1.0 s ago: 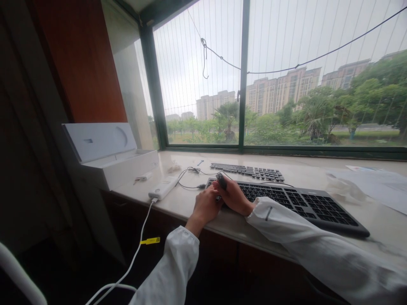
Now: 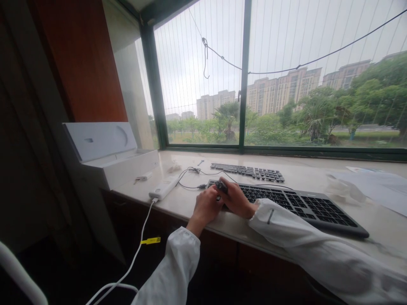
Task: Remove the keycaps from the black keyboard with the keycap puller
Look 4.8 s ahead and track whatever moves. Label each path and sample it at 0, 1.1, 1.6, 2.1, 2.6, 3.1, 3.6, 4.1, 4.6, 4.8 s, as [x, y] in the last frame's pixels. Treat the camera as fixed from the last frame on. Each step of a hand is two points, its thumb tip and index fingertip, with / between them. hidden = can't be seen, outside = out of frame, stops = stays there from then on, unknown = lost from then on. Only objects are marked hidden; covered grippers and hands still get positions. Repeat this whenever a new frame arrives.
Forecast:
dark grey keycap puller: [221, 186] [227, 191] [228, 191] [224, 197] [226, 200] stops
left hand: [221, 199]/[221, 196] [218, 190]/[218, 189] [218, 193]/[219, 188] [216, 189]/[216, 186] [213, 190]/[215, 186] [221, 160]/[222, 160] [220, 165]/[222, 166] [222, 168]/[222, 168] stops
right hand: [218, 191]/[220, 192] [232, 190]/[221, 187] [230, 191]/[222, 187] [233, 197]/[221, 191] stops

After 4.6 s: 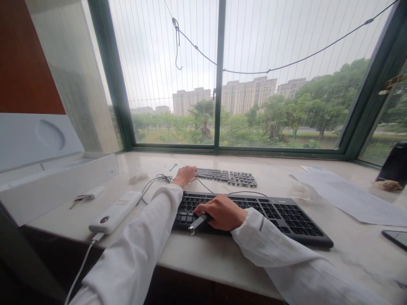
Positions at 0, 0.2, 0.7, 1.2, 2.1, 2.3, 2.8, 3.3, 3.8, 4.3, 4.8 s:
dark grey keycap puller: [200, 223] [200, 222] [206, 198] [205, 190] [216, 178] [209, 182] [209, 184] [209, 184] [210, 185] [204, 188] [197, 188]
left hand: [195, 176]/[196, 173] [194, 175]/[196, 172] [198, 160]/[196, 160] [195, 187]/[193, 189] [197, 217]/[198, 214] [196, 217]/[196, 215] [196, 219]/[196, 214] [195, 217]/[195, 215] [188, 217]/[195, 214] [191, 215]/[195, 215] [194, 215]/[195, 213]
right hand: [207, 217]/[198, 216] [207, 217]/[198, 217] [209, 197]/[201, 191] [211, 193]/[208, 189] [205, 180]/[205, 187] [198, 184]/[199, 191] [198, 185]/[199, 192] [197, 185]/[200, 192] [198, 186]/[201, 192] [193, 191]/[196, 196] [186, 193]/[191, 200]

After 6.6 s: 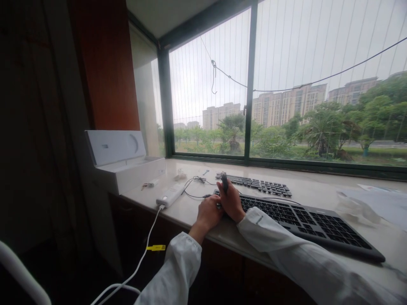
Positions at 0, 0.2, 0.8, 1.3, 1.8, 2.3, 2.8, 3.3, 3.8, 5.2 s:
dark grey keycap puller: [225, 183] [223, 184] [221, 185] [220, 185] [224, 184] [224, 185] [223, 185] [226, 185] [228, 184] [228, 193]
left hand: [224, 208]/[227, 203] [223, 207]/[226, 204] [222, 208]/[226, 205] [221, 206]/[224, 203] [224, 207]/[227, 203] [225, 207]/[228, 203] [224, 207]/[228, 204] [225, 205]/[227, 203] [220, 198]/[223, 198] [214, 198]/[214, 194]
right hand: [218, 183]/[219, 185] [217, 184]/[218, 184] [217, 185]/[217, 185] [215, 186]/[216, 187] [218, 184]/[218, 186] [218, 186]/[218, 185] [218, 186]/[217, 185] [219, 184]/[222, 187] [227, 186]/[227, 184] [232, 194]/[222, 187]

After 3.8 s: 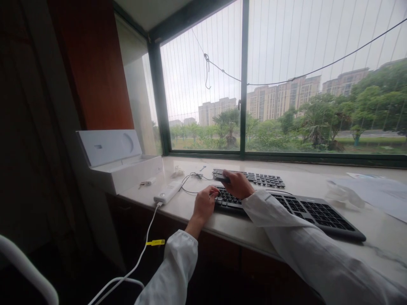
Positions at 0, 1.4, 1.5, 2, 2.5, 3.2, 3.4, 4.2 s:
dark grey keycap puller: [223, 179] [224, 188] [227, 179] [228, 188] hidden hidden hidden [227, 180]
black keycap: [216, 195] [209, 192] [210, 192] [214, 167] hidden hidden hidden hidden
left hand: [217, 193]/[219, 192] [210, 193]/[210, 189] [210, 192]/[209, 189] [215, 167]/[215, 165] [217, 173]/[218, 172] [219, 175]/[221, 172] [219, 175]/[221, 173] [215, 180]/[213, 184]
right hand: [223, 181]/[222, 179] [228, 188]/[219, 182] [230, 181]/[225, 176] [235, 189]/[233, 188] [236, 189]/[235, 189] [236, 190]/[234, 189] [236, 190]/[235, 190] [232, 183]/[234, 182]

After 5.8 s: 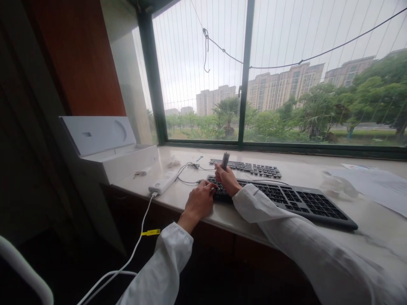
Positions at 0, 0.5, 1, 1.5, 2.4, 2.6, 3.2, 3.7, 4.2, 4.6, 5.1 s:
dark grey keycap puller: [225, 163] [223, 164] [216, 168] [212, 171] [226, 158] [226, 160] [217, 173] [216, 175] [216, 172] [217, 173] [215, 179]
black keycap: hidden hidden hidden hidden [214, 192] [215, 192] [211, 191] [211, 193] [212, 193] [208, 186] [205, 184]
left hand: [214, 190]/[217, 188] [214, 190]/[216, 188] [212, 190]/[215, 189] [211, 191]/[215, 188] [215, 190]/[217, 188] [214, 190]/[218, 188] [217, 192]/[219, 191] [218, 193]/[219, 184] [220, 194]/[219, 190] [210, 188]/[211, 181] [205, 187]/[207, 177]
right hand: [214, 163]/[218, 169] [213, 164]/[218, 171] [207, 170]/[211, 176] [204, 175]/[208, 179] [217, 161]/[216, 165] [218, 161]/[220, 166] [219, 175]/[218, 173] [217, 177]/[218, 174] [219, 174]/[220, 171] [218, 174]/[219, 173] [210, 183]/[215, 185]

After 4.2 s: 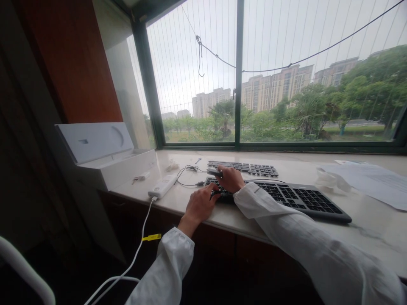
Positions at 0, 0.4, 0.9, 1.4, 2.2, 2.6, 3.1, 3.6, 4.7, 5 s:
dark grey keycap puller: [215, 174] [215, 174] [214, 180] [212, 182] [211, 185] [210, 186] [211, 184] [214, 176] hidden hidden
black keycap: [212, 195] [207, 188] [205, 186] [204, 187] [203, 187] [202, 189] [203, 189] [206, 187] hidden hidden
left hand: [219, 195]/[219, 192] [210, 190]/[210, 183] [205, 189]/[206, 179] [206, 188]/[206, 184] [203, 189]/[205, 182] [203, 190]/[206, 184] [205, 189]/[206, 185] [207, 188]/[205, 185] [212, 163]/[212, 161] [212, 164]/[213, 163]
right hand: [218, 175]/[219, 173] [217, 176]/[218, 175] [209, 185]/[214, 186] [208, 187]/[211, 188] [212, 189]/[208, 187] [214, 190]/[207, 185] [215, 188]/[210, 184] [217, 176]/[217, 175] [229, 179]/[228, 180] [228, 179]/[228, 181]

